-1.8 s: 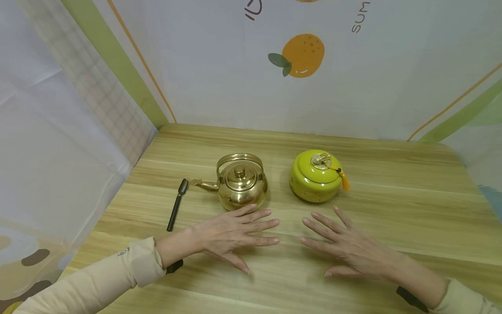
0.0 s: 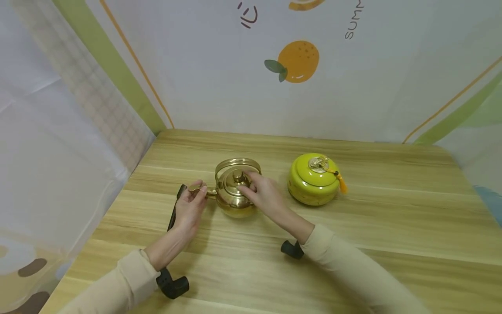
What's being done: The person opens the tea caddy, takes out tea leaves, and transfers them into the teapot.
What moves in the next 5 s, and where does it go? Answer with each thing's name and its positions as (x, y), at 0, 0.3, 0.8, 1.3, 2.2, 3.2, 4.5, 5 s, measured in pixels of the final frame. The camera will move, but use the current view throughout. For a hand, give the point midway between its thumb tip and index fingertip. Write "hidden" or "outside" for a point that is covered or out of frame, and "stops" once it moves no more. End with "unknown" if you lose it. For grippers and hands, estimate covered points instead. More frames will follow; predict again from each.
gold teapot lid: (237, 181) (237, 181) (237, 181) (236, 181) (237, 181) (237, 180) (240, 182) (267, 209)
right hand: (235, 179) (233, 176) (234, 175) (234, 177) (233, 177) (232, 176) (237, 181) (264, 209)

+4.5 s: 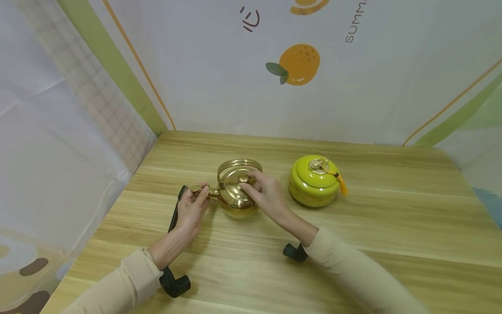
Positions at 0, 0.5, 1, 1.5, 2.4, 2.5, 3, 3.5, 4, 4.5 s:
gold teapot lid: (242, 183) (268, 210) (276, 228) (277, 232) stops
left hand: (204, 186) (203, 186) (203, 185) (203, 185) (214, 207) (225, 209) (280, 189) (293, 176) stops
right hand: (238, 182) (265, 210) (272, 228) (272, 233) (299, 207) (307, 199) (325, 167) (318, 164) stops

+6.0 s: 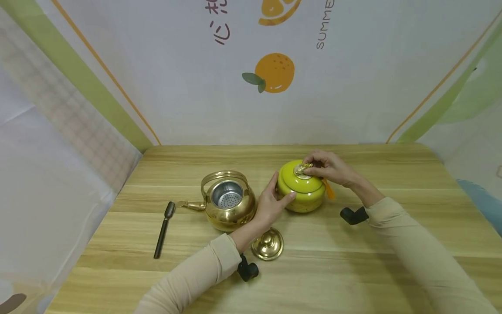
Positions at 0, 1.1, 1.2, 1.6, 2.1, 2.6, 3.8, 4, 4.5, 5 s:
yellow tea caddy lid with tassel: (301, 175) (301, 175) (301, 175) (308, 158) (332, 174) (357, 191) (355, 201) stops
left hand: (282, 182) (282, 182) (282, 182) (282, 182) (281, 182) (281, 182) (281, 183) (280, 183) (273, 200) (240, 226)
right hand: (301, 170) (301, 170) (302, 168) (312, 152) (336, 169) (358, 185) (353, 179) (341, 171) (315, 175) (310, 176)

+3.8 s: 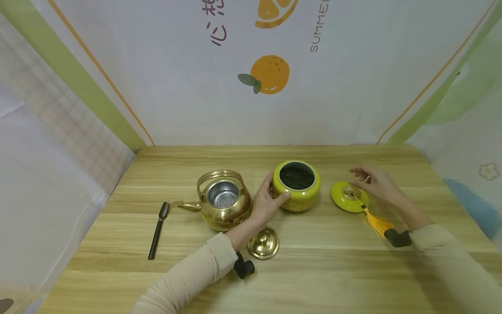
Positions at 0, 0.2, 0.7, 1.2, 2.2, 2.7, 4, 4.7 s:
dark tea scoop: (158, 229) (158, 229) (158, 229) (158, 229) (160, 228) (158, 228) (181, 183) (271, 171)
left hand: (276, 182) (275, 183) (269, 200) (236, 225) (150, 237) (148, 241) (176, 201) (257, 179)
right hand: (346, 179) (334, 171) (309, 174) (304, 176) stops

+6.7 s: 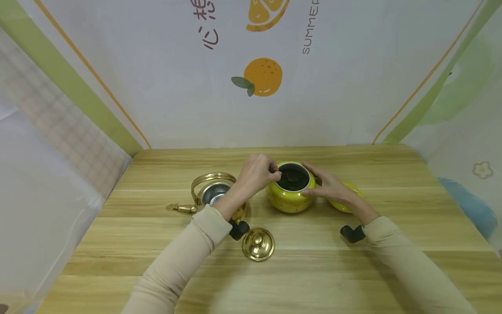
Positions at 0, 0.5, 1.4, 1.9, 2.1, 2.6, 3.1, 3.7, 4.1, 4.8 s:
dark tea scoop: (282, 175) (282, 179) (285, 178) (289, 177) (289, 177) (285, 176) (280, 177) (280, 177) (273, 185) (226, 205)
scoopful of dark tea leaves: hidden hidden hidden hidden hidden hidden (299, 175) (302, 171) (297, 179) (255, 191)
left hand: (274, 176) (276, 179) (280, 178) (283, 176) (283, 175) (279, 175) (273, 176) (273, 177) (262, 186) (211, 210)

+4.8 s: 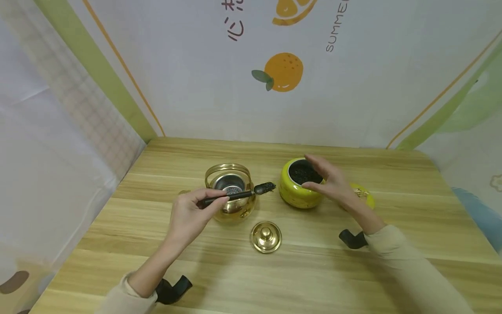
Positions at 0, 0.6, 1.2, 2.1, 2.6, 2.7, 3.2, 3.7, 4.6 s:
dark tea scoop: (238, 195) (211, 198) (206, 195) (210, 191) (214, 188) (220, 186) (263, 179) (289, 171) (296, 170)
scoopful of dark tea leaves: (267, 187) (239, 189) (230, 187) (231, 193) (231, 193) (231, 193) hidden hidden hidden
left hand: (223, 199) (196, 201) (192, 196) (201, 187) (200, 186) (206, 184) (251, 175) (282, 166) (292, 165)
right hand: (300, 171) (254, 185) (241, 189) (241, 189) (249, 188) (257, 187) (319, 172) (315, 177) (315, 178)

